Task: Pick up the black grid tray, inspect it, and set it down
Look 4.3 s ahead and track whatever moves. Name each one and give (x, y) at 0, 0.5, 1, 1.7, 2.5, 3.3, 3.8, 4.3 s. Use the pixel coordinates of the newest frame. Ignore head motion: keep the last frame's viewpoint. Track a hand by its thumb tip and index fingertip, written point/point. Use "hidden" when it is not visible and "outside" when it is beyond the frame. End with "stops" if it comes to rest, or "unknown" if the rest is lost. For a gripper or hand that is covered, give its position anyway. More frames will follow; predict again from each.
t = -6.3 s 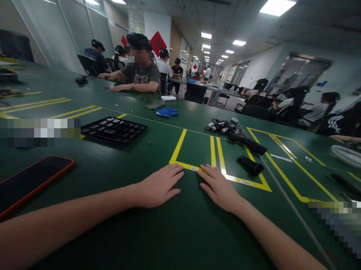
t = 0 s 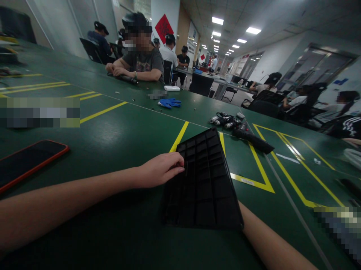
black grid tray: (201, 182) (201, 182) (188, 145) (123, 118) (123, 118) (123, 118) (123, 118) (130, 118)
small black block: hidden hidden (219, 163) (255, 165) (255, 165) (244, 159) stops
left hand: (183, 169)/(182, 170) (185, 172)/(185, 161) (172, 147)/(169, 140) (148, 127)/(155, 126) (180, 171)/(186, 169) (170, 147)/(167, 148) (125, 101)/(125, 111) (141, 124)/(130, 125)

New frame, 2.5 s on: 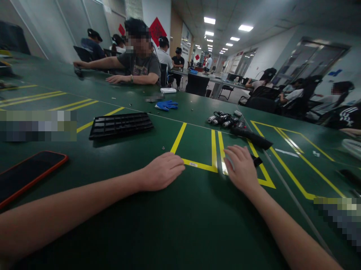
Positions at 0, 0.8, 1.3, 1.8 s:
small black block: (254, 161) (243, 156) stops
left hand: (181, 173)/(186, 171) (170, 150)/(166, 150) (121, 107)/(122, 117) (139, 128)/(128, 130)
right hand: (226, 160)/(223, 151) (242, 158)/(246, 152) stops

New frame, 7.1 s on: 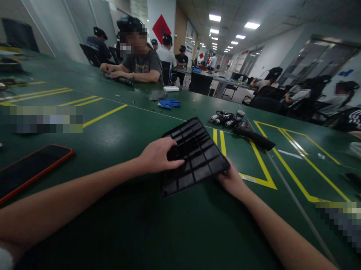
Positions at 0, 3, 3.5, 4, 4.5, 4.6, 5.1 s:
black grid tray: (193, 156) (131, 125) stops

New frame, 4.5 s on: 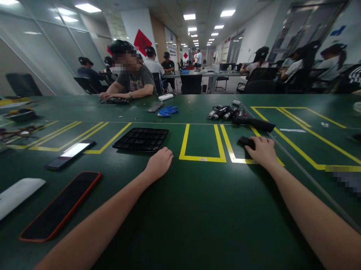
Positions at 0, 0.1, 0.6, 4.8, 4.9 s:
black grid tray: (141, 139) (141, 139) (143, 139) (206, 167) (190, 152)
left hand: (172, 156)/(172, 158) (169, 152)/(169, 155) (145, 139)/(139, 142) (193, 169)/(188, 158) (180, 157)/(175, 150)

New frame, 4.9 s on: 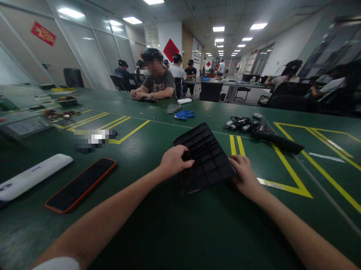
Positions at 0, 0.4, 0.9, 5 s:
black grid tray: (203, 158) (149, 138) (149, 137) (222, 181)
small black block: hidden (266, 160) (275, 163) hidden
left hand: (192, 161)/(188, 153) (151, 137)/(144, 140) (185, 157)/(191, 152) (201, 175)/(202, 179)
right hand: (227, 171)/(222, 160) (265, 161)/(268, 155) (216, 178)/(210, 167) unknown

